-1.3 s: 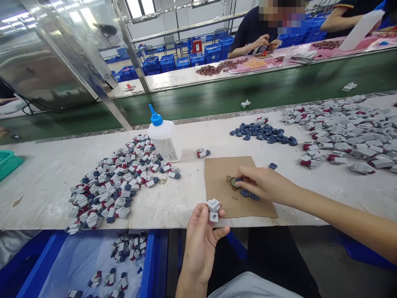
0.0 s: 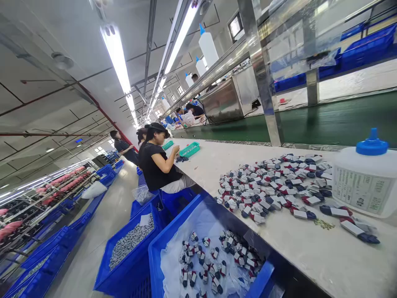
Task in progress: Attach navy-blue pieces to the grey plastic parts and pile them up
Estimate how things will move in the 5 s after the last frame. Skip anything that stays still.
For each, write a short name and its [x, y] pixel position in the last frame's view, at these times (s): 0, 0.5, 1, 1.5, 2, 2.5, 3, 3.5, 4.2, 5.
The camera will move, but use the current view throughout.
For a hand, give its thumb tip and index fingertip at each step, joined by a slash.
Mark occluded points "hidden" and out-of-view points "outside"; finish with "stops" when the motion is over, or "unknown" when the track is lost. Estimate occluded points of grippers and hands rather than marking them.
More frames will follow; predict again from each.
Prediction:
grey plastic part: hidden hidden outside outside outside outside hidden hidden [359, 238] [359, 238]
navy-blue piece: hidden hidden outside outside outside outside hidden hidden [380, 249] [380, 249]
grey plastic part: hidden hidden hidden hidden hidden hidden [388, 125] outside hidden hidden

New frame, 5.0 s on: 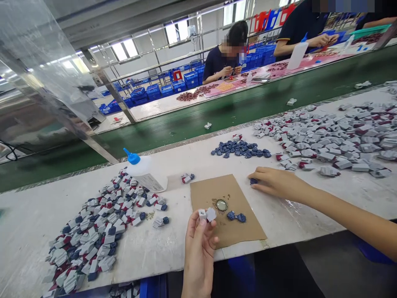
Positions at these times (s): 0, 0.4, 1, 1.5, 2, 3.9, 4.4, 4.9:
grey plastic part: [207, 215] [202, 215] [195, 229] [194, 238] [195, 242] [175, 219] stops
navy-blue piece: [254, 181] [255, 183] [220, 206] [208, 221] [208, 227] [169, 217] stops
grey plastic part: [208, 126] [208, 126] [208, 126] [208, 126] [208, 126] [206, 181] [184, 217] [189, 227]
navy-blue piece: hidden hidden hidden hidden hidden hidden [222, 163] [219, 205]
left hand: [205, 217]/[200, 210] [202, 219]/[194, 211] [201, 231]/[192, 222] [203, 237]/[194, 228] [204, 241]/[197, 233] [209, 190]/[209, 193] [187, 221]/[190, 223] [195, 228]/[195, 228]
right hand: [252, 184]/[248, 180] [251, 185]/[248, 185] [226, 205]/[217, 206] [209, 226]/[202, 222] [208, 231]/[203, 229] [218, 168]/[212, 155] [224, 167]/[221, 165] [224, 205]/[216, 208]

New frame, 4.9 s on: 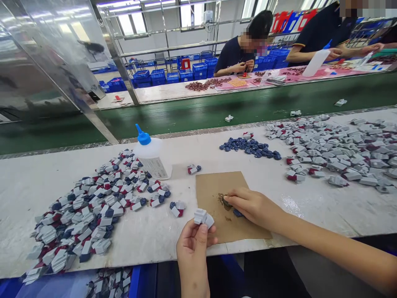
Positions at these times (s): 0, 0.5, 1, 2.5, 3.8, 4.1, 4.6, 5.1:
grey plastic part: [203, 219] [214, 223] [213, 221] [180, 208] stops
navy-blue piece: [226, 199] [226, 211] [220, 215] [172, 207] stops
grey plastic part: [229, 118] [229, 118] [229, 118] [209, 197] [203, 219] [212, 223] [215, 229] [218, 247]
navy-blue piece: hidden hidden hidden [232, 146] [226, 202] [225, 207] [228, 220] [236, 235]
left hand: [207, 220]/[205, 220] [222, 225]/[217, 220] [218, 226]/[215, 220] [212, 201]/[209, 201] [209, 221]/[207, 217] [217, 225]/[216, 223] [222, 234]/[218, 227] [224, 248]/[222, 236]
right hand: [234, 201]/[224, 203] [231, 215]/[223, 208] [225, 219]/[220, 222] [230, 149]/[229, 148] [225, 205]/[233, 206] [225, 212]/[233, 206] [227, 233]/[236, 221] [233, 249]/[243, 240]

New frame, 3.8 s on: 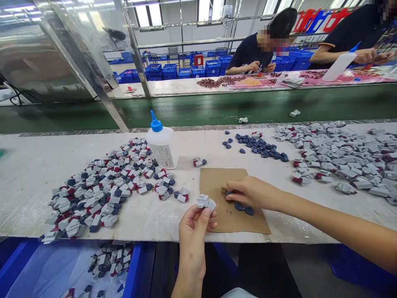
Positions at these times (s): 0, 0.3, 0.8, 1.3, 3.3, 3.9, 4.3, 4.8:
grey plastic part: [206, 203] [215, 206] [218, 209] [220, 223] hidden [159, 201] stops
navy-blue piece: [228, 195] [228, 196] [229, 207] [236, 222] hidden [167, 201] stops
grey plastic part: [243, 120] [243, 120] [243, 120] [243, 120] [204, 146] [197, 164] [197, 185] [208, 194]
navy-blue piece: hidden hidden hidden hidden hidden [230, 143] [237, 191] [231, 186]
left hand: [211, 207]/[209, 204] [219, 211]/[217, 210] [223, 217]/[220, 212] [224, 229]/[223, 219] unknown
right hand: [227, 197]/[235, 198] [228, 199]/[236, 195] [228, 215]/[238, 208] [233, 228]/[244, 223] [209, 146]/[197, 141] [228, 144]/[230, 147] [237, 185]/[232, 188] [235, 185]/[227, 184]

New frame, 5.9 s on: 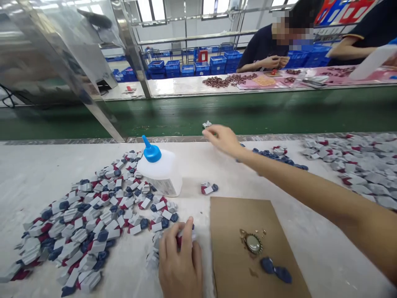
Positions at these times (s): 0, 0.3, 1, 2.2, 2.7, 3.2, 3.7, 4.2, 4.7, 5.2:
grey plastic part: [186, 236] [187, 239] [188, 247] [188, 247] [188, 247] [188, 247] [188, 247] [188, 247] hidden hidden
grey plastic part: [207, 124] [203, 126] [254, 275] outside outside outside outside outside [176, 248] hidden
navy-blue piece: hidden hidden hidden [258, 259] outside outside [266, 297] outside hidden hidden
grey plastic part: hidden hidden hidden [354, 226] [354, 226] [354, 226] [354, 226] [354, 226] [362, 225] [293, 287]
left hand: [194, 240]/[195, 222] [193, 234]/[186, 212] [240, 258]/[244, 260] [236, 293]/[229, 273] outside/[251, 293] outside outside/[252, 293] outside [182, 246]/[173, 231] outside/[267, 265]
right hand: [205, 140]/[206, 144] [200, 127]/[201, 124] [267, 178]/[262, 168] [268, 263]/[256, 263] outside outside outside [329, 261]/[256, 257] [358, 227]/[356, 214] [315, 290]/[301, 279]

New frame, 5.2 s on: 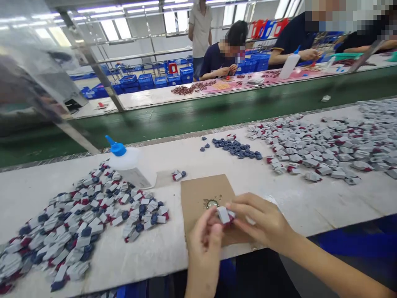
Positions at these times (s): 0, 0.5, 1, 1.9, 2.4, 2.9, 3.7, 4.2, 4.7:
grey plastic part: [225, 216] [196, 227] [189, 228] [187, 230] [187, 229] [194, 224] stops
navy-blue piece: hidden [239, 158] [244, 156] [209, 204] [208, 208] [211, 207] [221, 193] [223, 187] [223, 187]
left hand: [214, 223]/[213, 211] [180, 225]/[192, 217] [189, 232]/[186, 219] [189, 233]/[185, 222] [189, 231]/[185, 221] [197, 226]/[194, 216] [201, 228]/[193, 219] [201, 223]/[193, 216] [200, 223]/[192, 216]
right hand: [238, 215]/[226, 208] [236, 163]/[239, 159] [242, 158]/[243, 157] [216, 207]/[215, 206] [215, 207]/[212, 202] [217, 208]/[215, 208] [223, 194]/[217, 183] [252, 160]/[247, 153] [255, 155]/[249, 154]

